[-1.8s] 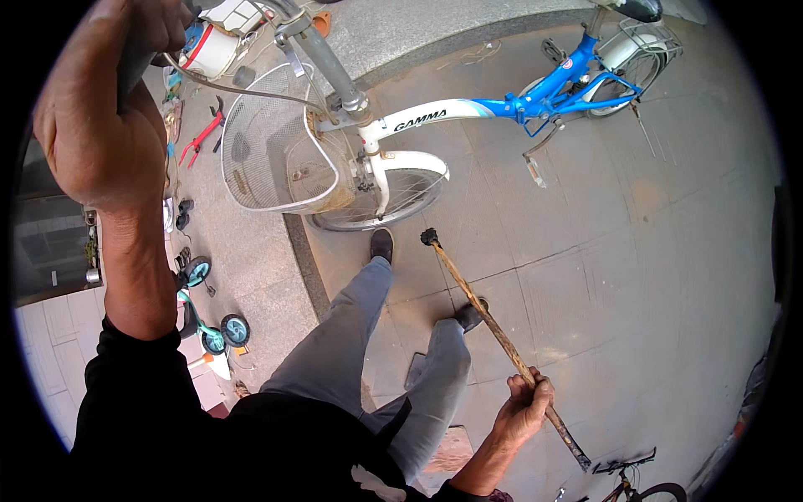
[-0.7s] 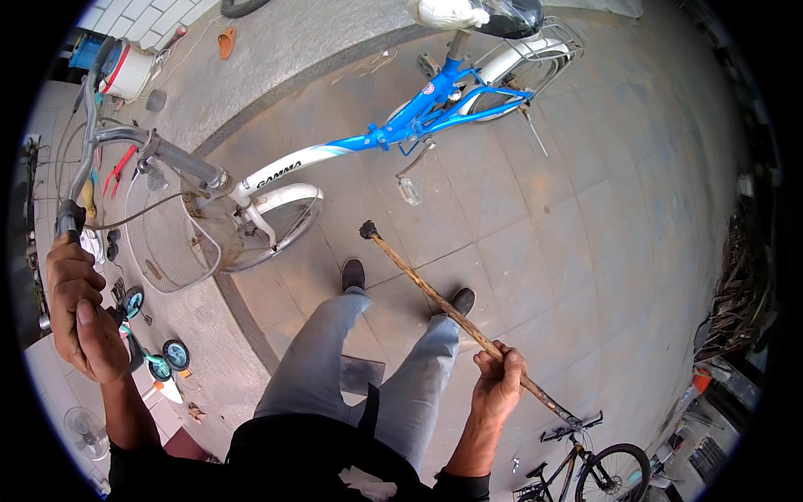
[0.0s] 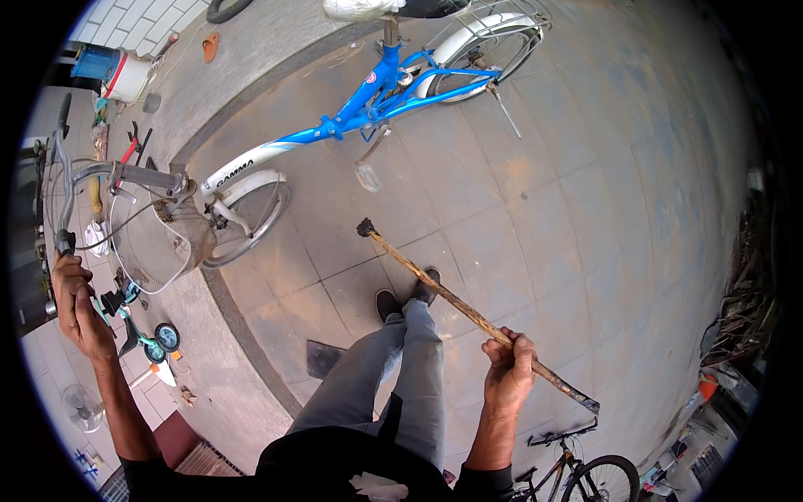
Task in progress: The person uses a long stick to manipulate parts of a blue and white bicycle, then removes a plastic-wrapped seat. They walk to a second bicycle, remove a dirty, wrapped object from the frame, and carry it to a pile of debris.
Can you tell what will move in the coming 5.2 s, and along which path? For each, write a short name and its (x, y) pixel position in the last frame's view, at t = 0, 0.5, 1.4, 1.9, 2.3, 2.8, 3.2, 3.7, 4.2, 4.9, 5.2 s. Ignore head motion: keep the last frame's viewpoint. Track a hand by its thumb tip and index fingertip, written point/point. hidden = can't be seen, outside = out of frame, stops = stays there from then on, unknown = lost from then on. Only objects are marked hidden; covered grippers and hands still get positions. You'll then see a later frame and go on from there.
long wooden stick with black tip: (476, 318) (474, 314) (515, 289) (501, 319) (498, 345) (527, 345) (578, 323) (607, 276) (600, 197) (563, 113) (554, 99)
blue and white bicycle: (341, 123) (344, 124) (347, 112) (353, 108) (352, 104) (349, 104) (349, 102) (355, 100) (355, 100) (351, 99) (343, 102)
left hand: (83, 292)/(85, 293) (102, 322)/(104, 323) (192, 403)/(189, 396) (216, 431)/(212, 427) (230, 436)/(227, 434) (274, 424)/(272, 427) (287, 397)/(282, 404) (310, 394)/(293, 389) outside outside outside/(356, 7)
right hand: (525, 340)/(515, 334) (530, 337)/(518, 332) (577, 299)/(564, 298) (566, 333)/(553, 328) (565, 373)/(552, 367) (589, 377)/(577, 370) (631, 344)/(617, 340) (651, 297)/(640, 295) (632, 213)/(623, 211) (572, 124)/(572, 114) (567, 114)/(567, 104)

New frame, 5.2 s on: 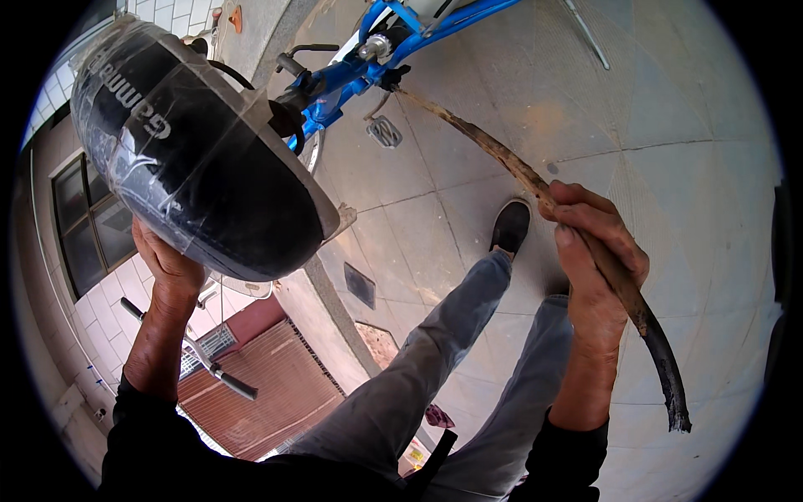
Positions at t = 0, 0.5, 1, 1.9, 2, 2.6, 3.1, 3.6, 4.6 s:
long wooden stick with black tip: (537, 188) (503, 193) (484, 225) (546, 268) (537, 286) (542, 254) (522, 223) (508, 189) (472, 190)
left hand: (148, 215)/(168, 188) (189, 212)/(156, 189) (181, 224)/(167, 188) (151, 212)/(154, 176) (153, 212)/(153, 176) (154, 219)/(145, 180) (164, 216)/(147, 186) (186, 216)/(160, 186) (198, 221)/(171, 193)
right hand: (557, 230)/(563, 211) (521, 258)/(520, 248) (497, 305)/(501, 291) (561, 373)/(582, 346) (554, 356)/(579, 323) (575, 310)/(597, 297) (559, 280)/(575, 285) (557, 248)/(568, 245) (512, 236)/(513, 230)

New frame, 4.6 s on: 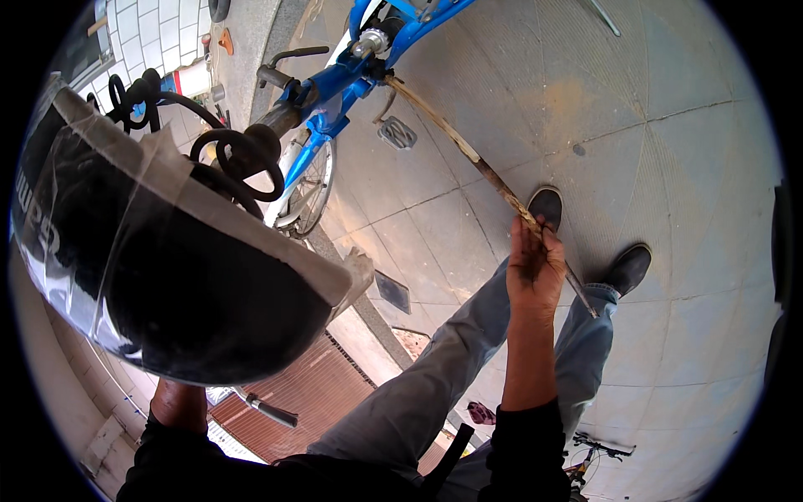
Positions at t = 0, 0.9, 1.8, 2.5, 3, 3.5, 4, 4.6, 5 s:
long wooden stick with black tip: (499, 186) (502, 185) (506, 187) (507, 188) (509, 191) (520, 197) (519, 209) (529, 217) (521, 215)
left hand: (199, 264)/(164, 239) (202, 265)/(162, 241) (206, 271)/(164, 248) (210, 271)/(164, 249) (212, 269)/(165, 249) (212, 274)/(165, 254) (212, 276)/(164, 257) stops
right hand: (549, 232)/(548, 226) (550, 234)/(550, 230) (560, 240)/(559, 234) (555, 233)/(556, 227) (560, 238)/(561, 232) (574, 250)/(578, 244) (561, 260)/(569, 249) (560, 267)/(573, 257) (549, 261)/(565, 250)

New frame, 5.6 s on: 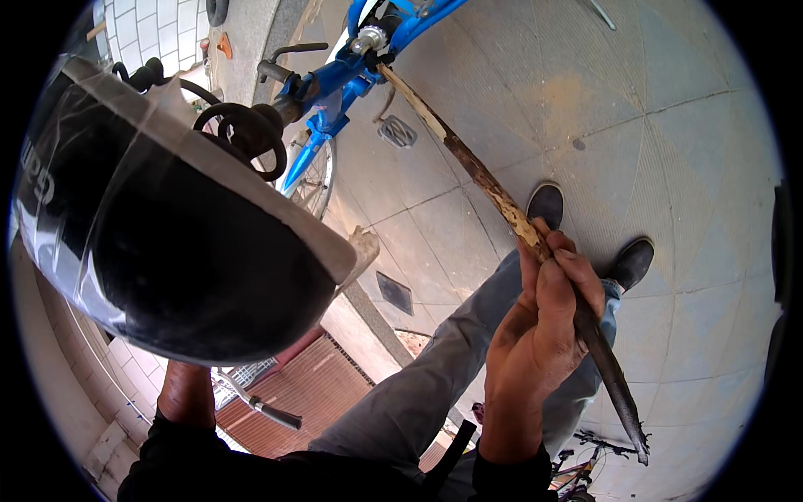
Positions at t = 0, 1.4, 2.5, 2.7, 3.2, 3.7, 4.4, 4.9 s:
long wooden stick with black tip: (511, 212) (514, 211) (506, 212) (506, 221) (533, 219) (588, 304) hidden hidden
blue and white bicycle: (329, 117) (331, 117) (330, 119) (328, 118) (329, 120) (275, 95) (135, 154) (171, 119)
left hand: (211, 272)/(159, 253) (198, 265)/(162, 244) (190, 264)/(161, 242) (187, 271)/(155, 249) (190, 266)/(152, 247) (140, 242)/(159, 193) (152, 251)/(157, 200) (160, 245)/(184, 228)
right hand: (553, 277)/(563, 257) (542, 258)/(556, 240) (520, 254)/(541, 238) (513, 256)/(539, 240) (552, 259)/(570, 244) (628, 382)/(660, 363) unknown

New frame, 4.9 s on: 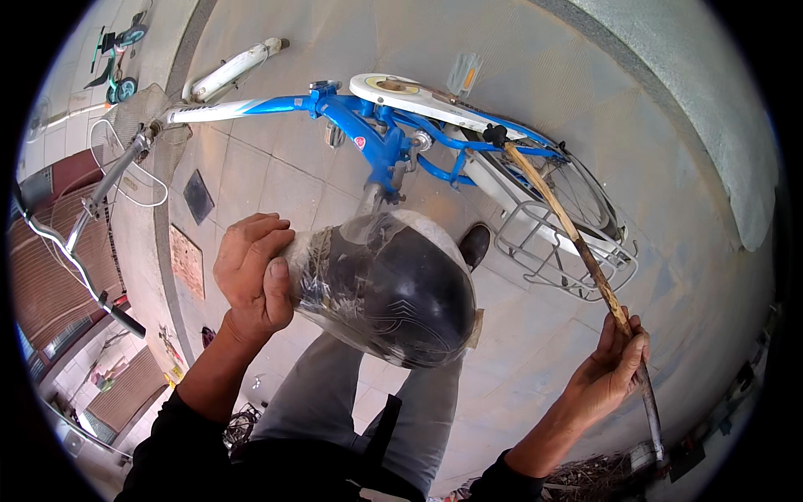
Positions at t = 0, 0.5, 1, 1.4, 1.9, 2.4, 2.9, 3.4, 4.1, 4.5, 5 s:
long wooden stick with black tip: (597, 276) (597, 243) (593, 234) (611, 235) (591, 233) (600, 242) (614, 241) (619, 245) (614, 232) (610, 223) (584, 226)
right hand: (643, 344)/(637, 328) (660, 286)/(650, 276) (659, 276)/(647, 268) (675, 287)/(665, 276) (659, 270)/(649, 261) (671, 291)/(663, 282) (683, 292)/(675, 279) (689, 298)/(681, 286) (681, 278)/(671, 267) (680, 271)/(670, 261) (662, 263)/(650, 255)

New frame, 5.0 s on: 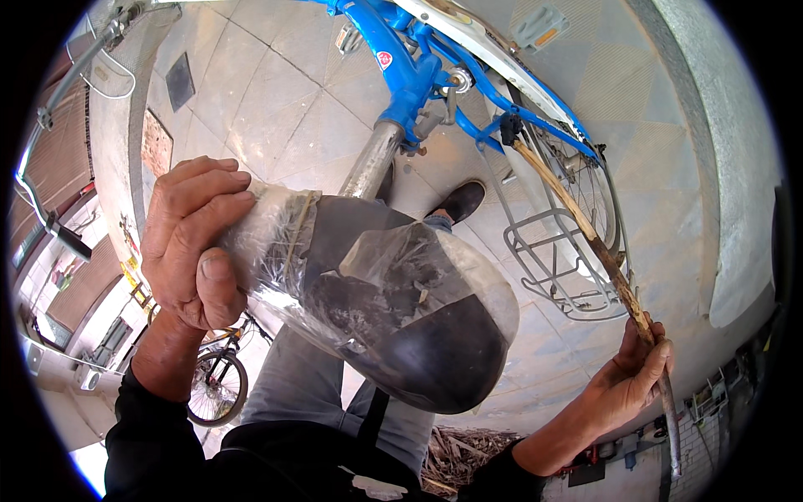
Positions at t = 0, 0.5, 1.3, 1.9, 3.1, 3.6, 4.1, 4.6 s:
long wooden stick with black tip: (612, 267) (626, 264) (613, 244) (600, 227) (601, 187) (611, 196) (621, 200) (617, 194)
blue and white bicycle: (364, 15) (367, 22) (362, 18) (359, 19) (335, 28) (330, 28) (335, 24) (340, 20)
left hand: (224, 249)/(240, 197) (224, 251)/(243, 199) (228, 253)/(244, 201) (231, 253)/(245, 203) (232, 264)/(247, 205) (236, 264)/(246, 207) unknown
right hand: (666, 352)/(658, 334) (668, 346)/(661, 329) (665, 344)/(659, 324) (662, 317)/(653, 297) (672, 253)/(659, 240) (682, 269)/(671, 252) (690, 286)/(682, 269) (687, 260)/(676, 247)

